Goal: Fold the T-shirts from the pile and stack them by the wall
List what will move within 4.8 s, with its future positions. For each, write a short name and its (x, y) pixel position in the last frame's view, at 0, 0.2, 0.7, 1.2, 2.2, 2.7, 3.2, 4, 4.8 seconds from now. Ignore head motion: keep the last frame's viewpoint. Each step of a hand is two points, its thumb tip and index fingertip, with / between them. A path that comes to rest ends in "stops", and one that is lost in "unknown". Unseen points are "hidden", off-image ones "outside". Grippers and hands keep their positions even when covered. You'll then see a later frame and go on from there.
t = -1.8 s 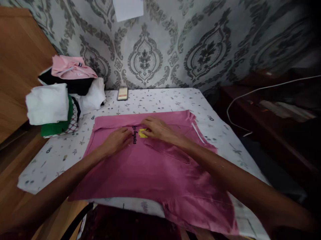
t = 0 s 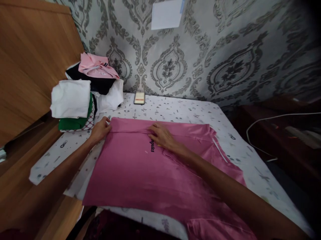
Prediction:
left hand: (110, 126)/(110, 123) (110, 126)/(110, 123) (128, 127)/(122, 119) (131, 127)/(128, 119) (126, 128)/(124, 118) (128, 126)/(122, 118) (130, 143)/(130, 131) unknown
right hand: (150, 134)/(147, 132) (148, 133)/(146, 133) (146, 135)/(141, 131) (151, 133)/(147, 129) (198, 126)/(200, 121) (202, 124)/(208, 121) (284, 206)/(269, 197) outside (269, 198)/(257, 193)

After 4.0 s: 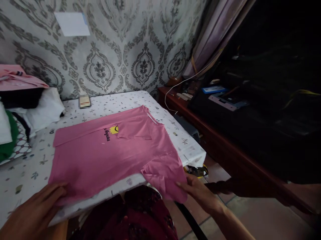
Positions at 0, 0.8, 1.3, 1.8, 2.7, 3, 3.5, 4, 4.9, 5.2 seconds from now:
pink T-shirt with yellow smiley print: (121, 139) (122, 135) (122, 137) (126, 133) (123, 134) (123, 135) (122, 134) (126, 132) stops
right hand: (176, 181)/(175, 181) (171, 131)/(169, 131) (167, 139)/(168, 136) (170, 135)/(171, 134) (170, 134)/(165, 126) (171, 133)/(166, 124) (171, 131)/(166, 125) (174, 131)/(171, 131) (171, 131)/(170, 132) (161, 126)/(160, 126)

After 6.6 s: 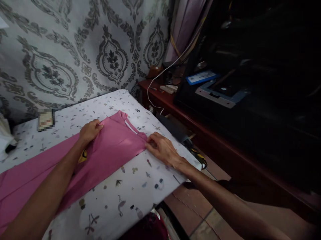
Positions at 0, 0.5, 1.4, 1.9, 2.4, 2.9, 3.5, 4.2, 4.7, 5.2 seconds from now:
pink T-shirt with yellow smiley print: (92, 158) (92, 157) (92, 156) (92, 156) (94, 158) (92, 156) (79, 163) (76, 165) (53, 181) (49, 183)
left hand: (101, 125)/(100, 128) (101, 125)/(100, 128) (101, 127)/(98, 128) (87, 137)/(86, 136) (108, 132)/(106, 123) (32, 176)/(41, 173) outside outside outside outside
right hand: (146, 143)/(147, 144) (149, 142)/(149, 144) (107, 127)/(106, 127) (101, 132)/(103, 124) (110, 121)/(113, 114) (107, 124)/(108, 120) (86, 145)/(85, 140) (78, 149)/(78, 148) (3, 229)/(7, 226) (1, 233)/outside

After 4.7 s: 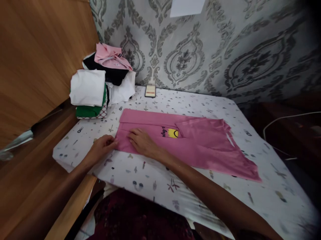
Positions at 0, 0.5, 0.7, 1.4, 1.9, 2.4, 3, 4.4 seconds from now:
pink T-shirt with yellow smiley print: (181, 140) (179, 140) (179, 139) (173, 140) (178, 139) (186, 141) (184, 140) (181, 139)
left hand: (119, 141)/(113, 146) (118, 143)/(114, 144) (118, 144)/(117, 145) (118, 148)/(118, 144) (114, 145)/(113, 139) (140, 149)/(139, 133) (124, 133)/(121, 133) (128, 143)/(125, 129)
right hand: (129, 139)/(126, 139) (126, 140)/(122, 136) (125, 136)/(122, 135) (124, 132)/(122, 131) (130, 129)/(126, 125) (162, 144)/(155, 142) (201, 146)/(195, 142) (228, 146)/(225, 142)

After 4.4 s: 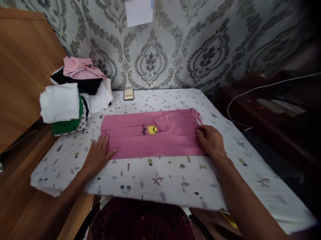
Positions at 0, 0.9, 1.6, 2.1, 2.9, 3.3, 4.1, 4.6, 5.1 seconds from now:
right hand: (197, 131)/(195, 127) (218, 139)/(213, 137) (198, 132)/(195, 126) (177, 132)/(176, 124) (183, 112)/(185, 108) (172, 115)/(169, 114) (102, 162)/(100, 159) (104, 152)/(103, 155) (146, 148)/(149, 145)

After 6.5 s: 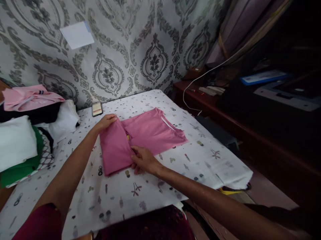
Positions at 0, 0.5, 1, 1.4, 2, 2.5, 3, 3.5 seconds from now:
left hand: (118, 119)/(116, 122) (116, 119)/(116, 123) (103, 127)/(105, 128) (102, 134)/(103, 133) (106, 175)/(107, 169) (116, 174)/(117, 170) (126, 165)/(128, 167) (126, 165)/(127, 167)
right hand: (132, 158)/(126, 149) (130, 139)/(129, 140) (114, 132)/(114, 125) (115, 132)/(115, 125) (115, 132)/(115, 126) (122, 120)/(119, 120) (119, 126)/(120, 125) (118, 126)/(119, 127)

